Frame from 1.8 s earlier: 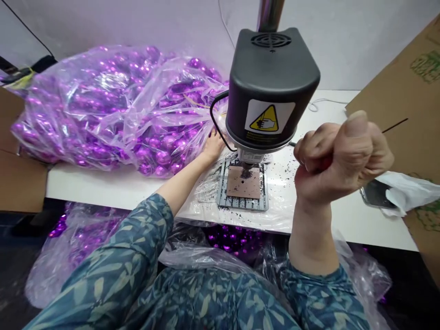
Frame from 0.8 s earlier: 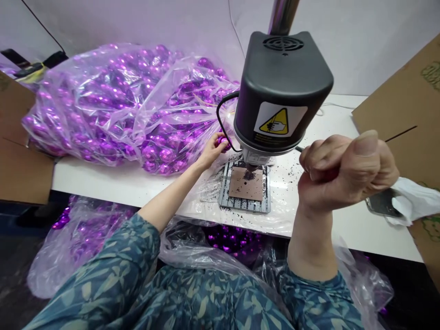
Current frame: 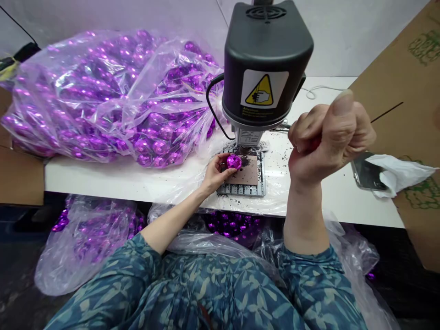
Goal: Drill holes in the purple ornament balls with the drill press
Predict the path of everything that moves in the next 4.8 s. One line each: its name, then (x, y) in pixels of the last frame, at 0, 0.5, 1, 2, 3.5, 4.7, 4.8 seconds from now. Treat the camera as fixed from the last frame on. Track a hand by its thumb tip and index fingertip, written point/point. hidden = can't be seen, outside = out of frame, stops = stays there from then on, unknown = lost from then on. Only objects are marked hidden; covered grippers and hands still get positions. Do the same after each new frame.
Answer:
purple ornament ball: (233, 162) (241, 164) (244, 166) (243, 167) hidden hidden hidden
drill press lever with red knob: (311, 144) (312, 145) (314, 145) (298, 159) (316, 133) (315, 139) (313, 140)
left hand: (237, 169)/(230, 155) (246, 173)/(238, 156) (248, 173)/(241, 159) (247, 174)/(241, 160) unknown
right hand: (346, 94)/(310, 140) (346, 98)/(313, 141) (342, 98)/(304, 143) (299, 150)/(289, 170) (351, 77)/(310, 132) (348, 88)/(307, 138) (345, 92)/(306, 141)

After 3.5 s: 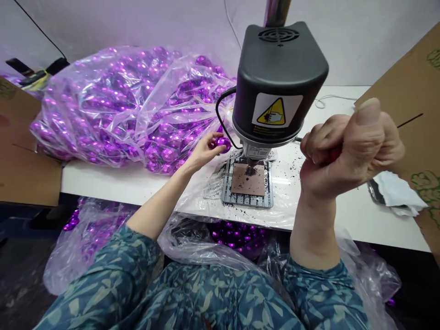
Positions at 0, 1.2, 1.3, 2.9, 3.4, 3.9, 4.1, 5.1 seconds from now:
purple ornament ball: hidden (251, 176) (250, 176) (232, 235) hidden hidden hidden hidden
purple ornament ball: hidden hidden hidden hidden hidden hidden (226, 147) (246, 170)
drill press lever with red knob: (330, 154) (329, 161) (327, 162) (335, 145) (333, 148) (331, 151) (330, 153) (328, 161)
right hand: (370, 103)/(323, 152) (367, 115)/(320, 157) (363, 119)/(319, 160) (363, 84)/(326, 140) (372, 91)/(324, 147) (370, 98)/(323, 147) (369, 101)/(325, 150) (363, 116)/(320, 158)

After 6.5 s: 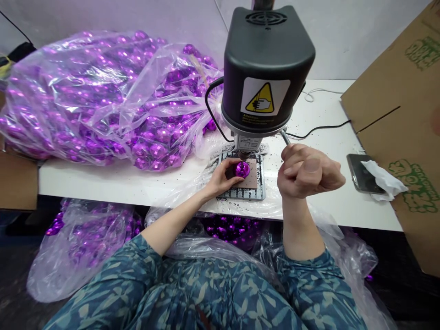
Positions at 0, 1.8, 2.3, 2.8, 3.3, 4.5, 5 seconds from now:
purple ornament ball: (210, 126) hidden (227, 159) (239, 164) (243, 169) (242, 170) (222, 228)
drill press lever with red knob: (299, 165) (318, 141) (316, 143) (315, 146) (315, 149) (300, 167) (321, 131)
right hand: (304, 157)/(290, 174) (347, 87)/(311, 139) (348, 92)/(309, 143) (346, 97)/(307, 143) (344, 102)/(308, 148) (306, 152)/(293, 175) (352, 64)/(313, 127)

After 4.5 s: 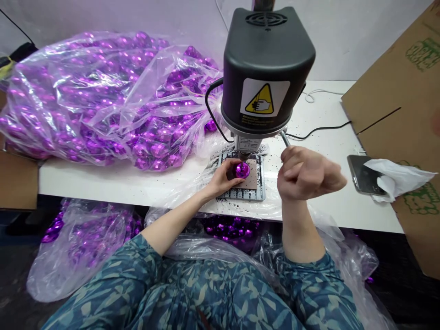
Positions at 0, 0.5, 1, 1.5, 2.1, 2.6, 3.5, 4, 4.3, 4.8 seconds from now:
purple ornament ball: (242, 171) (226, 227) hidden hidden hidden hidden hidden hidden hidden hidden
purple ornament ball: (210, 126) (210, 126) (205, 128) (202, 129) (246, 162) (283, 182) (231, 186) (229, 175) (235, 168) (245, 173)
drill press lever with red knob: (300, 168) (321, 132) (318, 138) (318, 140) (319, 142) (317, 145) (323, 147) (318, 151) stops
left hand: (244, 179)/(240, 163) (233, 229)/(231, 211) unknown
right hand: (305, 153)/(293, 176) (352, 65)/(312, 128) (347, 76)/(314, 134) (352, 80)/(308, 137) (354, 84)/(310, 139) (346, 99)/(306, 141) (358, 96)/(305, 143) (352, 100)/(306, 143) (355, 100)/(305, 147) (359, 105)/(305, 148)

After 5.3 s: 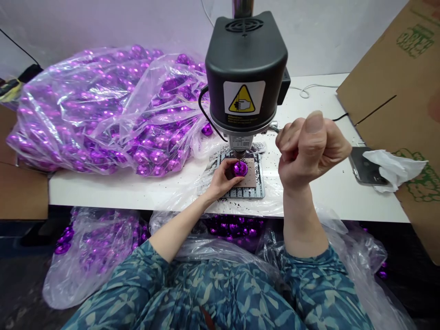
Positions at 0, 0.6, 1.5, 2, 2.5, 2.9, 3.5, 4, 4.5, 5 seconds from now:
purple ornament ball: (207, 130) (207, 130) (207, 130) (207, 130) (206, 130) (223, 161) (236, 166) (233, 166) (236, 166) (240, 168)
drill press lever with red knob: (297, 150) (290, 160) (302, 123) (302, 124) (303, 128) (301, 129) (302, 135) (302, 135) (302, 123) (302, 118)
left hand: (246, 177)/(238, 162) (246, 177)/(238, 163) (226, 181)/(225, 178) unknown
right hand: (309, 118)/(287, 153) (288, 153)/(282, 172) (322, 52)/(293, 118) (325, 61)/(293, 121) (324, 67)/(293, 125) (326, 69)/(294, 124) (324, 75)/(294, 131) (322, 75)/(292, 131) (323, 46)/(292, 114) (337, 36)/(293, 108)

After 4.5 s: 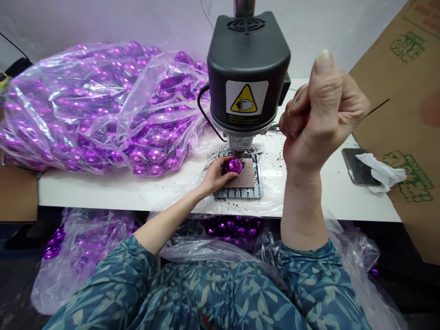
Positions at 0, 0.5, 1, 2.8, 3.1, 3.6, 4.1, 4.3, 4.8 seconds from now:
large clear plastic bag of purple balls: (104, 109) (104, 109) (104, 109) (104, 109) (104, 109) (105, 101) (102, 95) (104, 96) (63, 92)
drill press lever with red knob: (304, 124) (304, 118) (297, 151) (307, 114) (308, 117) (307, 118) (307, 118) (307, 121) (309, 121)
left hand: (237, 173)/(233, 160) (243, 177)/(237, 163) (243, 178)/(237, 162) (204, 131)/(210, 131) (155, 145)/(137, 136) (121, 119)/(117, 125) (89, 70)/(84, 91) (90, 95)/(81, 101) (204, 149)/(212, 145)
right hand: (329, 47)/(293, 114) (344, 36)/(294, 109) (313, 108)/(293, 153) (331, 44)/(297, 107) (329, 51)/(294, 110) (330, 54)/(296, 114) (331, 51)/(297, 113) (331, 53)/(297, 114) (331, 57)/(297, 116)

